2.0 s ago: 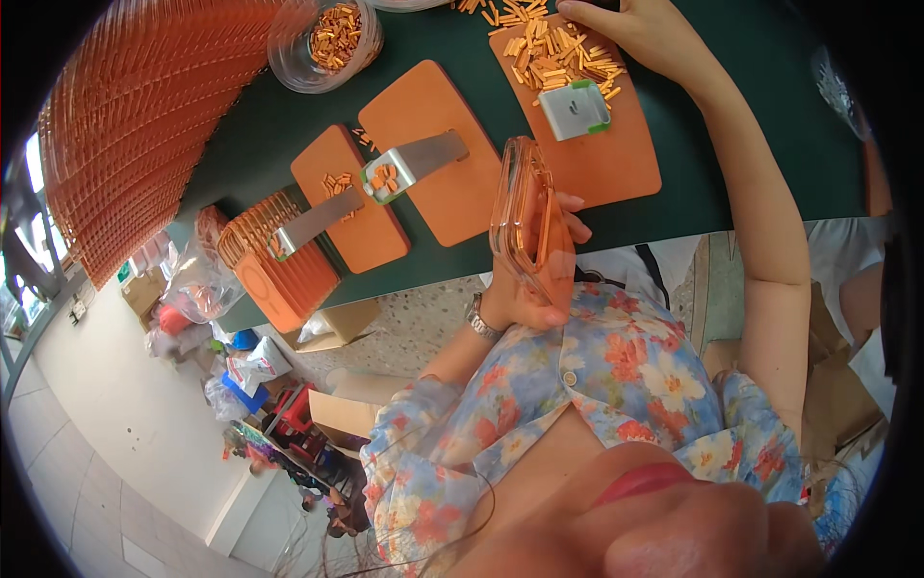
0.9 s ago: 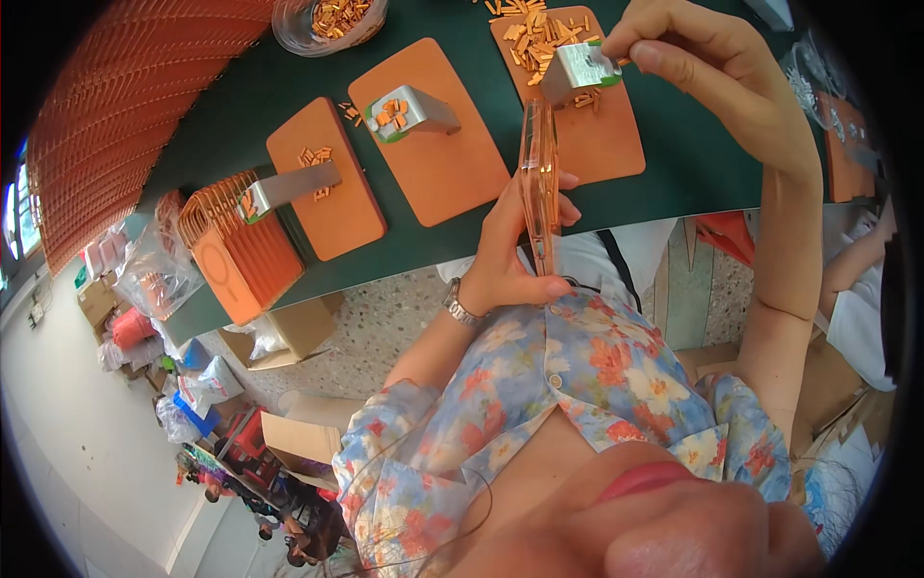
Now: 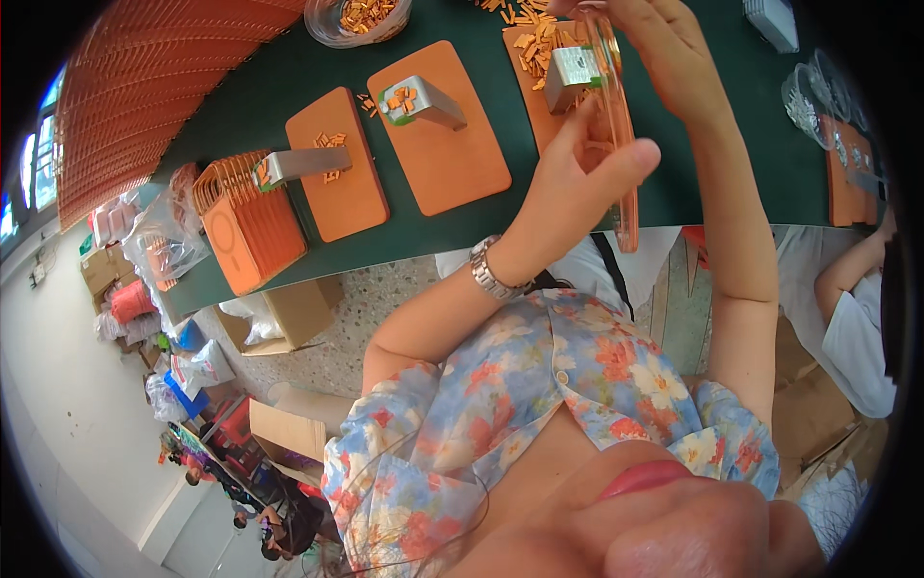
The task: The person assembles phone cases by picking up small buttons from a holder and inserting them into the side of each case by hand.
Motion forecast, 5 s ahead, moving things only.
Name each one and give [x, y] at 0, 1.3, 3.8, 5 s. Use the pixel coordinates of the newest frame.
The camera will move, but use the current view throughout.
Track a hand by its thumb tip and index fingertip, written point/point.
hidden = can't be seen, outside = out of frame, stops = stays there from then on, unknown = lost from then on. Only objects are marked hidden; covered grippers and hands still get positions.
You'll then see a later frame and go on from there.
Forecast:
clear and orange phone case: [616, 130] [416, 71] outside [553, 114]
left hand: [644, 156]/[618, 120] [437, 135]/[290, 64] outside [555, 104]/[553, 104]
right hand: outside outside [612, 35]/[610, 31] [618, 280]/[622, 272]

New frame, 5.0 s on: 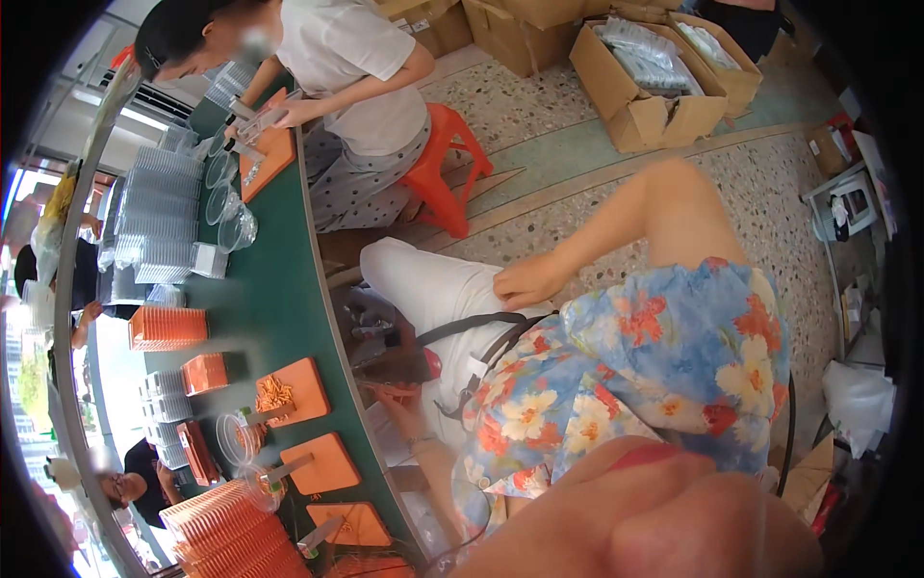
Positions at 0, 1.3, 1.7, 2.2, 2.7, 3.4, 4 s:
clear and orange phone case: [384, 386] [431, 314] [430, 311] hidden hidden hidden hidden
left hand: [372, 388]/[377, 385] [415, 304]/[433, 314] [417, 302]/[439, 308] [407, 314]/[429, 319] [412, 308]/[434, 314] [416, 315]/[438, 321] [400, 314]/[423, 320]
right hand: [509, 312]/[505, 304] [541, 330]/[569, 329] [482, 293]/[512, 285] [251, 239]/[303, 312] [222, 215]/[266, 345] [238, 364]/[275, 396] [260, 388]/[298, 400]

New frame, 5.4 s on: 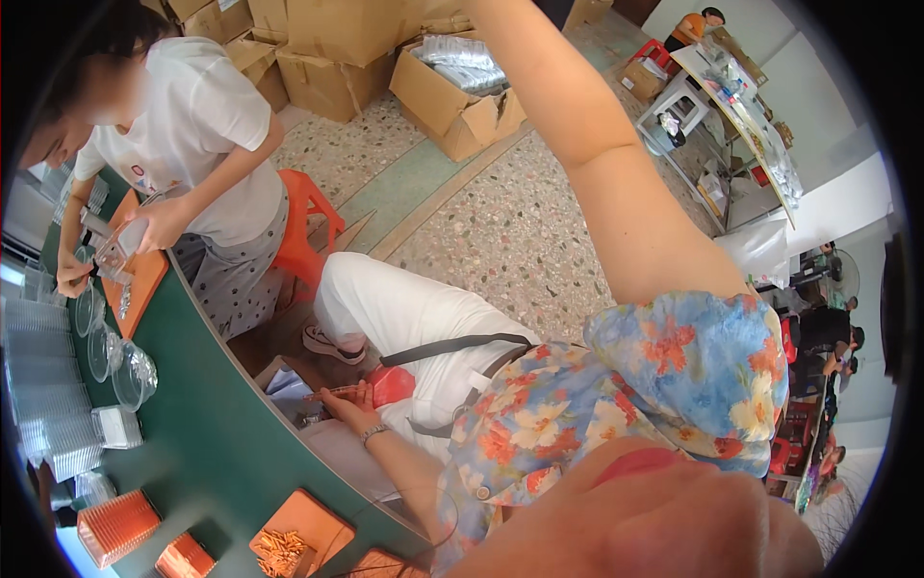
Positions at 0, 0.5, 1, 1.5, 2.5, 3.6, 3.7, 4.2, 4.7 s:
clear and orange phone case: [342, 392] [315, 361] [316, 352] [314, 348] [327, 345] [325, 247] [336, 269] [375, 292] [410, 231]
left hand: [319, 388]/[336, 386] [292, 363]/[313, 356] [299, 354]/[322, 350] [288, 348]/[314, 342] [310, 334]/[333, 339] [362, 214]/[292, 266] [366, 230]/[307, 280] [446, 252]/[351, 285] [516, 202]/[390, 220]
right hand: outside outside [312, 2]/outside [302, 55]/[315, 53] [396, 300]/[409, 289] [245, 250]/[226, 276] [268, 286]/[242, 319] [207, 331]/[200, 355] [225, 320]/[218, 318]

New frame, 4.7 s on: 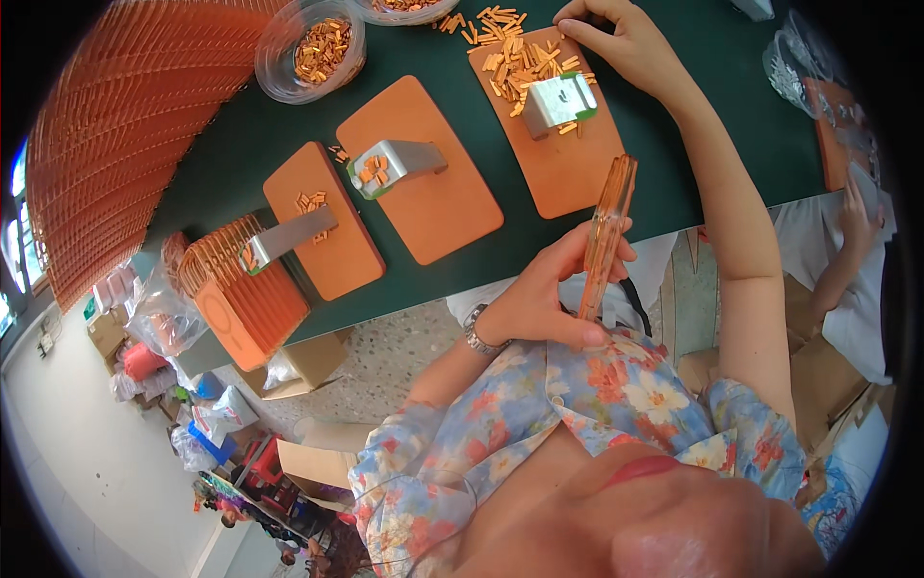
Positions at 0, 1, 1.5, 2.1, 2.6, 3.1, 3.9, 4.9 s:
clear and orange phone case: [606, 240] [630, 243] [649, 232] [626, 161] [605, 173] [586, 127] [456, 182] [490, 157]
left hand: [599, 351]/[621, 222] [607, 354]/[628, 214] [594, 258]/[706, 246] [672, 250]/[615, 129] [656, 240]/[600, 148] [619, 169]/[585, 112] [539, 221]/[450, 144] [542, 211]/[480, 127]
right hand: [566, 29]/[569, 23] [671, 79]/[653, 73] [758, 95]/[700, 91] outside/[571, 24] [495, 10]/[530, 44] outside/[516, 31] [358, 62]/[329, 56] [553, 68]/[523, 64]

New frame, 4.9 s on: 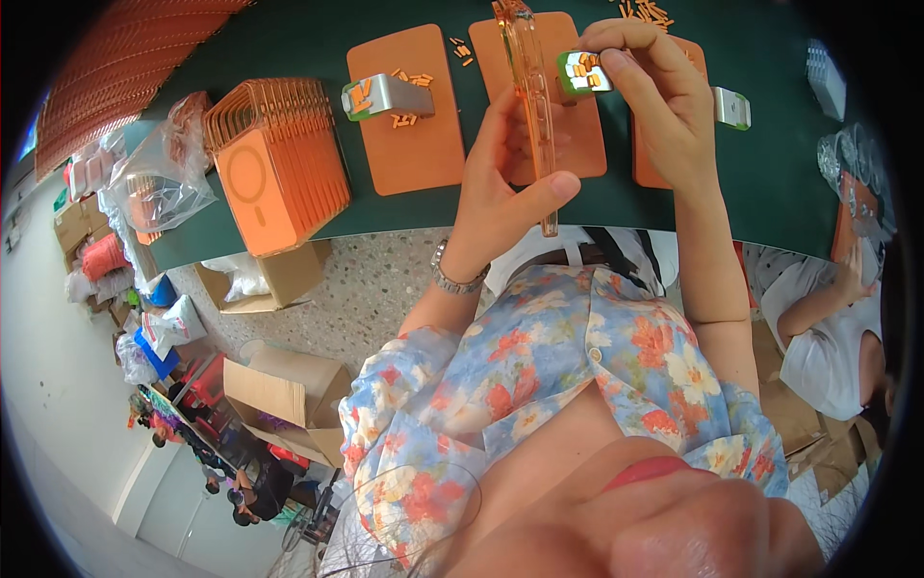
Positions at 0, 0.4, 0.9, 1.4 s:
right hand: [619, 59]/[593, 46] [629, 36]/[602, 29] [602, 35]/[613, 39] [563, 49]/[573, 37]

